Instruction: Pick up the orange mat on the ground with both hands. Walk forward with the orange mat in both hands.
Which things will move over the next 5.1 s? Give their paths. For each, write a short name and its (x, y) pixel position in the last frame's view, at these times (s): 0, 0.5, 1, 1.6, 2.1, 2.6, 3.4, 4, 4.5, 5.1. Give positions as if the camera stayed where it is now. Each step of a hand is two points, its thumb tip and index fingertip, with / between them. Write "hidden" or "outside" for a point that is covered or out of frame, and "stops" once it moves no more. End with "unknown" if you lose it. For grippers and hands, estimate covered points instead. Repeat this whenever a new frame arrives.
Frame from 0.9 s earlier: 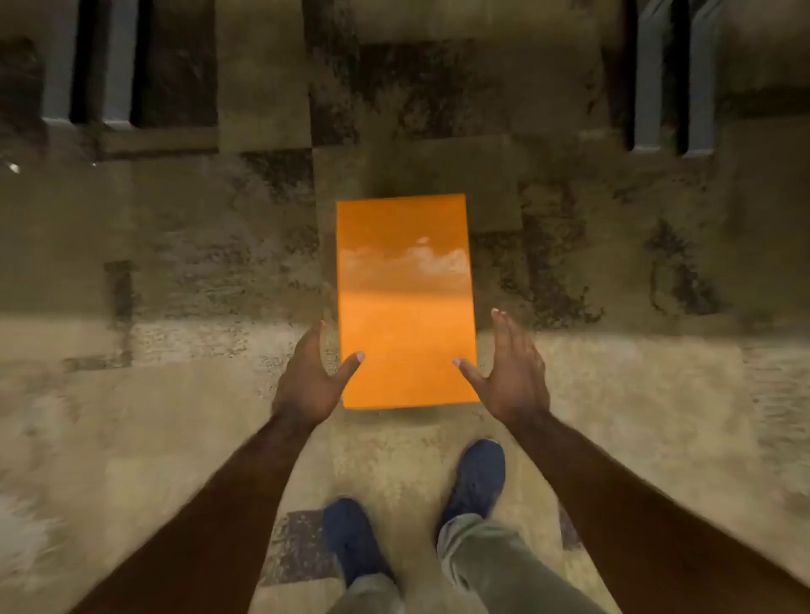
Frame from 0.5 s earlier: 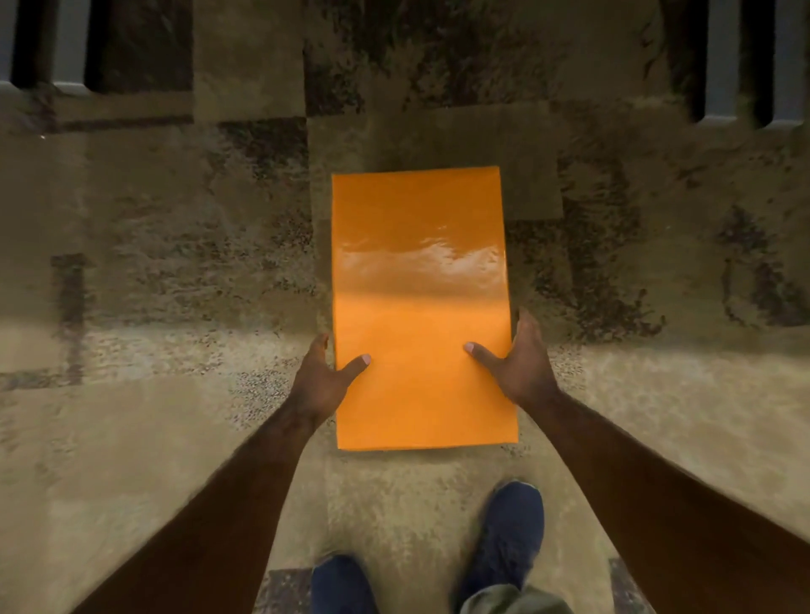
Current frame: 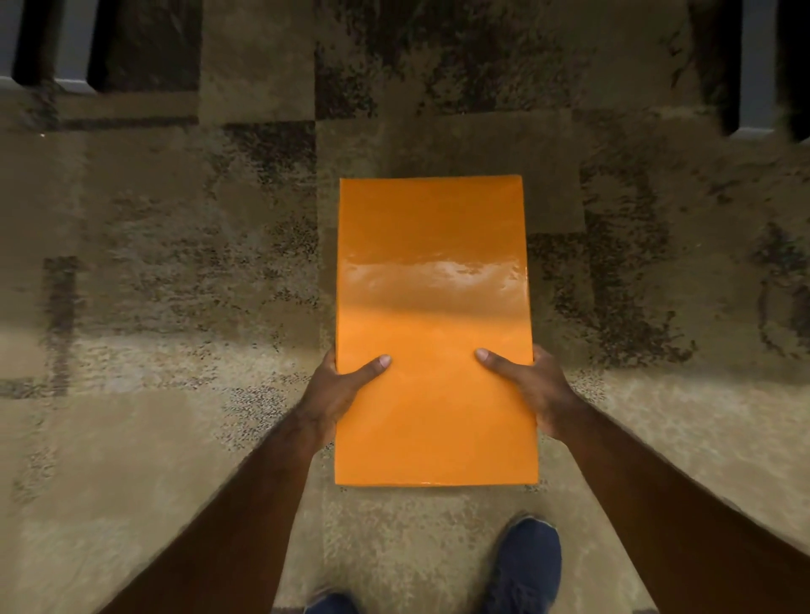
orange rectangular mat: (434, 327) (397, 315) (287, 266) (219, 228) (227, 242) (225, 236) (225, 236) (242, 248) (179, 197) (118, 32)
left hand: (389, 359)/(367, 345) (337, 361)/(305, 338) (200, 316)/(206, 301) (165, 264)/(176, 258) (172, 274)/(168, 264) (55, 295)/(33, 239) (118, 277)/(84, 211) (158, 242)/(136, 212) (101, 208)/(94, 184) (58, 47)/(44, 29)
right hand: (480, 360)/(493, 347) (462, 359)/(473, 335) (347, 296)/(379, 285) (267, 253)/(294, 240) (261, 260)/(314, 251) (218, 286)/(287, 228) (253, 271)/(291, 197) (274, 249)/(337, 224) (197, 208)/(255, 196) (150, 44)/(197, 45)

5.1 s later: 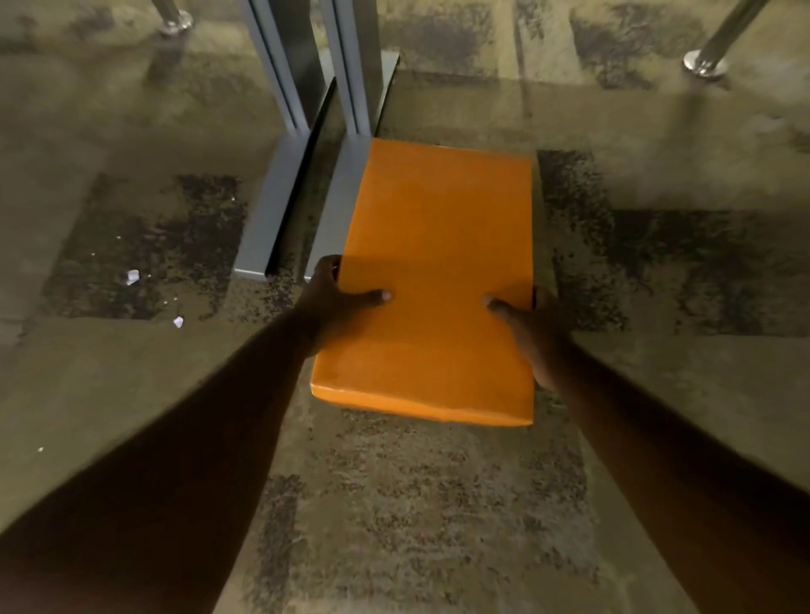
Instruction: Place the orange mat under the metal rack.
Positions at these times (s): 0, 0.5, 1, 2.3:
orange rectangular mat: (438, 273) (434, 272) (434, 270) (426, 192)
left hand: (391, 294)/(354, 261) (389, 301)/(359, 263) (378, 402)/(373, 335) (362, 285)/(373, 238)
right hand: (484, 296)/(507, 285) (469, 309)/(512, 280) (464, 410)/(486, 351) (464, 297)/(470, 250)

